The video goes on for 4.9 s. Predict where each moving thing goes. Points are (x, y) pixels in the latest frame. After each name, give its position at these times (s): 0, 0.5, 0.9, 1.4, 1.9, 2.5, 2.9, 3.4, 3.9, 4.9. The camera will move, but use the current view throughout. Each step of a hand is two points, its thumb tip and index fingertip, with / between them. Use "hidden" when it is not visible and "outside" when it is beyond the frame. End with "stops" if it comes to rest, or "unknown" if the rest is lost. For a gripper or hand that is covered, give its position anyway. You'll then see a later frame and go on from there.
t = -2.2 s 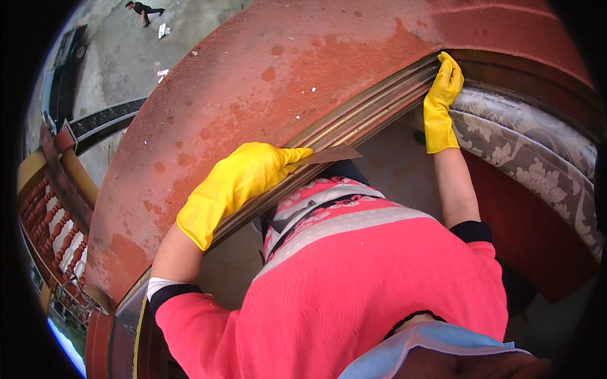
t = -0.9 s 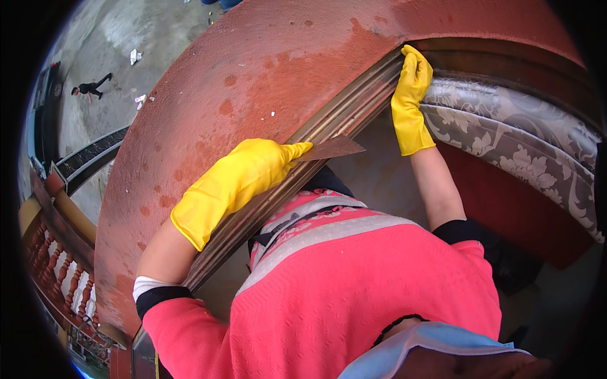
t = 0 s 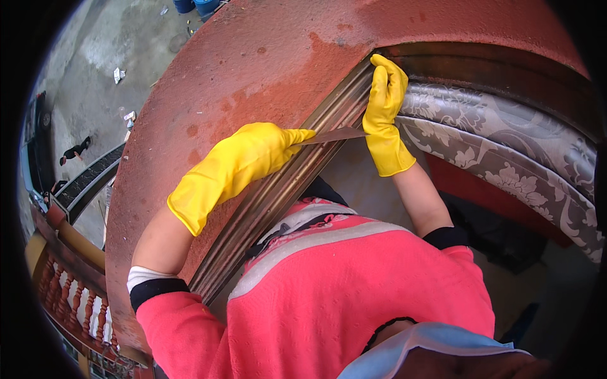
metal scraper with wooden handle: (303, 141) (298, 149) (334, 114) (358, 79) (363, 85) (343, 147) (363, 90) (365, 69) (312, 120) (301, 134)
left hand: (295, 150)/(311, 134) (284, 158)/(303, 139) (319, 123)/(329, 106) (352, 86)/(360, 71) (353, 95)/(364, 75) (349, 147)/(339, 137) (182, 235)/(155, 228) (172, 270)/(156, 271) (174, 278)/(159, 276) unknown
right hand: (378, 69)/(375, 60) (393, 76)/(381, 63) (417, 97)/(408, 85) (376, 96)/(379, 86) (369, 99)/(375, 89) (324, 138)/(327, 111) (338, 95)/(329, 95) (353, 41)/(369, 71) (293, 99)/(320, 121) (273, 113)/(307, 130)

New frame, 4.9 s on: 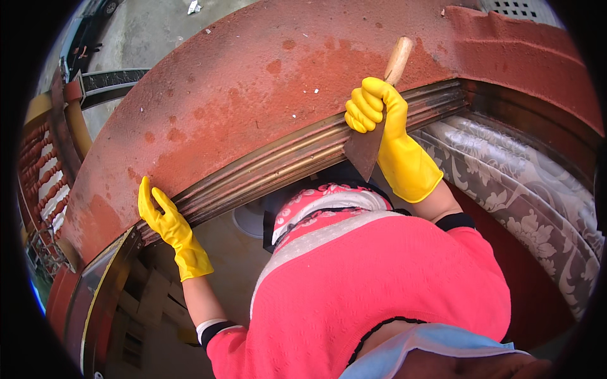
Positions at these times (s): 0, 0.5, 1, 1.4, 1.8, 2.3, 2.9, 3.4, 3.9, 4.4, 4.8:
metal scraper with wooden handle: (381, 106) (391, 107) (356, 118) (428, 108) (418, 108) (367, 114) (379, 110) (353, 112) (416, 104) (463, 97) (464, 100)
right hand: (369, 76)/(387, 106) (382, 75)/(397, 104) (349, 87)/(364, 116) (429, 80)/(436, 107) (413, 78)/(420, 106) (356, 85)/(371, 115) (371, 82)/(383, 112) (339, 84)/(357, 112) (413, 74)/(422, 103) (461, 69)/(468, 95) (466, 73)/(469, 99)

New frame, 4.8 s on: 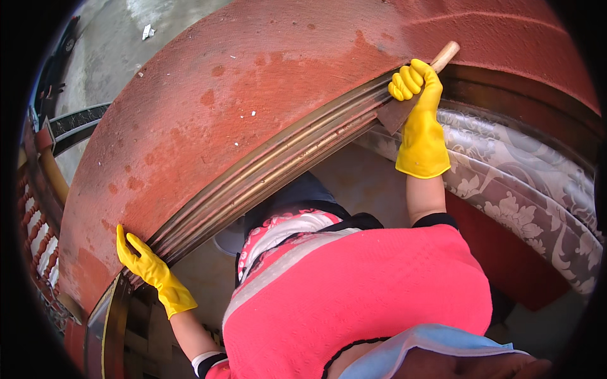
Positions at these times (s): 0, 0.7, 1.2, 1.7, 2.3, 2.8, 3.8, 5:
metal scraper with wooden handle: (418, 87) (389, 99) (367, 98) (342, 113) (269, 141) (248, 172) (164, 229) (147, 237)
left hand: (130, 234)/(119, 227) (130, 234)/(118, 228) (130, 236)/(118, 229) (130, 234)/(119, 227) (133, 234)/(120, 229) (134, 231)/(120, 226) (122, 262)/(113, 257) (119, 259)/(111, 253)
right hand: (416, 58)/(424, 85) (385, 69)/(395, 98) (356, 70)/(374, 98) (329, 82)/(348, 110) (247, 117)/(271, 140) (228, 143)/(250, 166) (150, 225)/(167, 232) (134, 233)/(147, 243)

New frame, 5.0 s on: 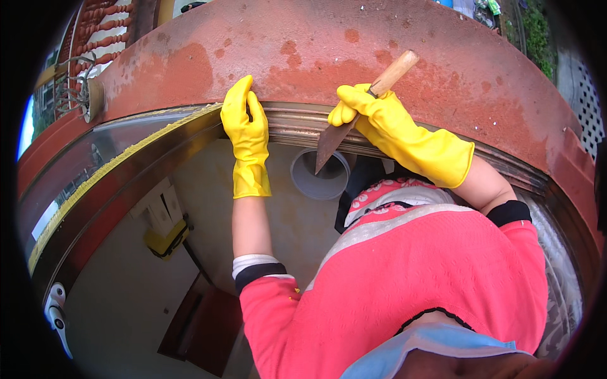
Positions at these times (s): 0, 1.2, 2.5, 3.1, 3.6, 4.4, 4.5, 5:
metal scraper with wooden handle: (362, 106) (495, 142) (536, 181) (513, 168) (495, 154) (473, 155) (442, 142) (517, 187)
right hand: (351, 88)/(352, 110) (485, 121)/(478, 130) (545, 160)/(539, 167) (526, 148)/(520, 156) (502, 132)/(495, 142) (481, 131)/(474, 140) (446, 119)/(439, 128) (526, 171)/(521, 167)

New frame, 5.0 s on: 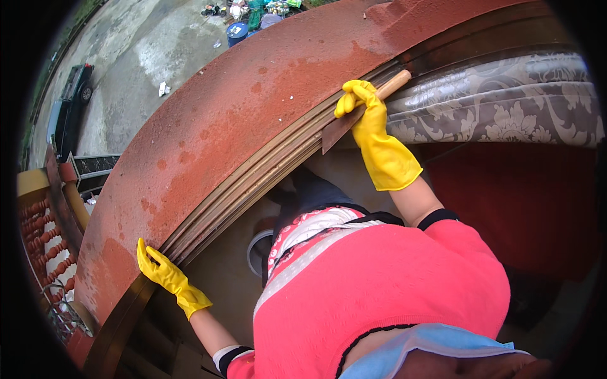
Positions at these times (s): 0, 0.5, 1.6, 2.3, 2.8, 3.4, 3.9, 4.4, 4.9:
metal scraper with wooden handle: (365, 106) (369, 115) (456, 90) (452, 85) (461, 86) (441, 87) (434, 80) (424, 59) (414, 54)
left hand: (148, 246)/(141, 239) (148, 241)/(139, 234) (186, 207)/(175, 197) (185, 212)/(174, 202) stops
right hand: (356, 87)/(348, 91) (361, 101)/(353, 108) (454, 76)/(453, 69) (451, 72)/(448, 66) (452, 71)/(451, 64) (440, 75)/(438, 67) (426, 73)/(423, 66) (413, 49)/(413, 57) (404, 37)/(408, 53)

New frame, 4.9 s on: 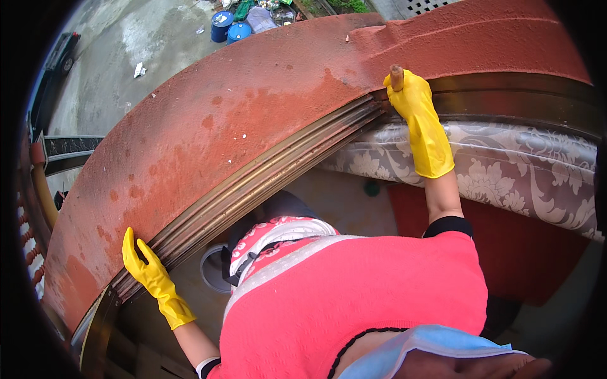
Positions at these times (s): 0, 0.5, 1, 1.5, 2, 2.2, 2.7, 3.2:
metal scraper with wooden handle: (393, 85) (389, 91) (398, 103) (446, 125) (481, 147) (467, 140) (441, 142) (570, 155)
right hand: (386, 66)/(386, 83) (383, 76)/(387, 85) (396, 97)/(394, 91) (451, 110)/(453, 103) (476, 126)/(481, 121) (459, 121)/(462, 115) (449, 121)/(454, 117) (572, 131)/(578, 130)

